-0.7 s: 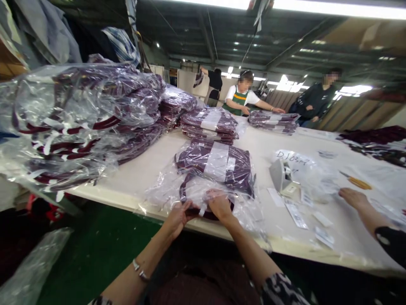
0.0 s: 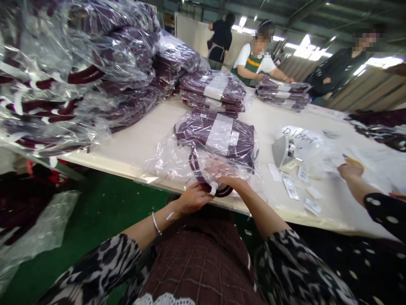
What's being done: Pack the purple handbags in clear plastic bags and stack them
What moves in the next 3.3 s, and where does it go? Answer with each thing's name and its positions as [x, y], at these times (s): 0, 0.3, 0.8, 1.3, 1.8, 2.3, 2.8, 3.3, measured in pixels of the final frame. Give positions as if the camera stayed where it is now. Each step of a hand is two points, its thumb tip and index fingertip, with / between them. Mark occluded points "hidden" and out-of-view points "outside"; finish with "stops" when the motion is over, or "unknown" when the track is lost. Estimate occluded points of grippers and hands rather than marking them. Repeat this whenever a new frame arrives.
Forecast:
purple handbag in clear plastic bag: [216, 144] [216, 142] [217, 140] [214, 146] [211, 143] [213, 142] [214, 135] [219, 139]
left hand: [211, 200]/[215, 204] [211, 204]/[215, 208] [214, 203]/[216, 208] [167, 189]/[157, 175] [131, 182]/[135, 184] [138, 172]/[140, 178] [189, 135]/[182, 143] [209, 144]/[210, 140]
right hand: [205, 173]/[204, 172] [203, 156]/[204, 146] [210, 144]/[209, 139] [249, 203]/[247, 191] [246, 187]/[240, 177] [178, 151]/[182, 140] [197, 131]/[192, 129] [216, 147]/[216, 143]

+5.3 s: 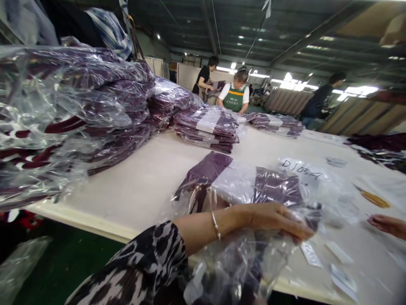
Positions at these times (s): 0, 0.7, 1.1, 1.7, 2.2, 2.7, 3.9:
purple handbag in clear plastic bag: [238, 193] [194, 188] [199, 196] [206, 177] [201, 185] [192, 194] [204, 178]
left hand: [319, 244]/[297, 244] [254, 202]/[243, 213] [177, 184]/[177, 176] [177, 165]/[167, 157] [139, 233]/[131, 238] [106, 264]/[99, 283] [193, 186]/[189, 189]

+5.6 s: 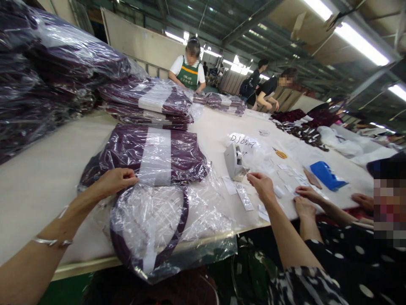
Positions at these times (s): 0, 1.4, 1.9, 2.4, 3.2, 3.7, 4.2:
right hand: [245, 173]/[249, 176] [247, 163]/[249, 164] unknown

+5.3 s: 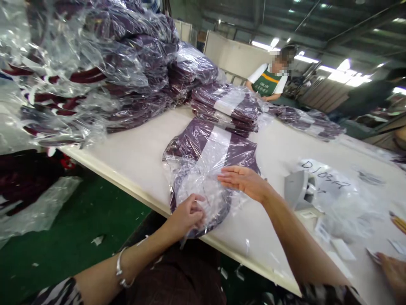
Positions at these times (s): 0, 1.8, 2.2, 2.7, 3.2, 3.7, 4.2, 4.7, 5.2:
left hand: [206, 216]/[207, 204] [209, 166]/[205, 166] [206, 166]/[206, 167] [207, 167]/[207, 167] [206, 166]/[205, 167] [207, 166]/[205, 167] [207, 166]/[205, 166] [208, 163]/[206, 165] [193, 161]/[193, 159]
right hand: [225, 177]/[223, 173] [325, 208]/[329, 216] [276, 200]/[278, 205] [211, 173]/[212, 166] [217, 164]/[227, 150] [327, 202]/[328, 209] [331, 210]/[339, 216] [283, 201]/[289, 206] [206, 172]/[204, 166]

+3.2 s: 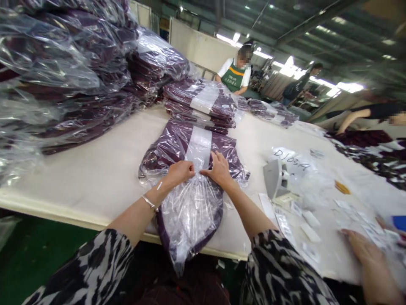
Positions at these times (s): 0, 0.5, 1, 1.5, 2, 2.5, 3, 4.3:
purple handbag in clear plastic bag: [197, 158] [195, 161] [196, 161] [196, 160] [193, 158] [190, 158] [193, 159] [203, 88]
left hand: [191, 173]/[190, 174] [192, 173]/[189, 174] [192, 173]/[189, 173] [192, 171]/[191, 173] [175, 171]/[175, 169] [170, 165]/[172, 162] [151, 148]/[149, 151] [179, 24]/[167, 18]
right hand: [202, 169]/[210, 152] [297, 184]/[298, 190] [301, 191]/[307, 195] [268, 195]/[273, 198] [191, 180]/[189, 174] [184, 150]/[188, 139] [221, 150]/[218, 144] [249, 52]/[258, 56]

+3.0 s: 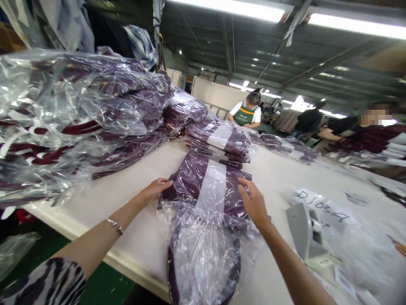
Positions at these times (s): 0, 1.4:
purple handbag in clear plastic bag: [211, 195] [221, 129]
left hand: [174, 181]/[170, 182] [205, 90]/[197, 87]
right hand: [239, 189]/[235, 182] [260, 105]/[268, 107]

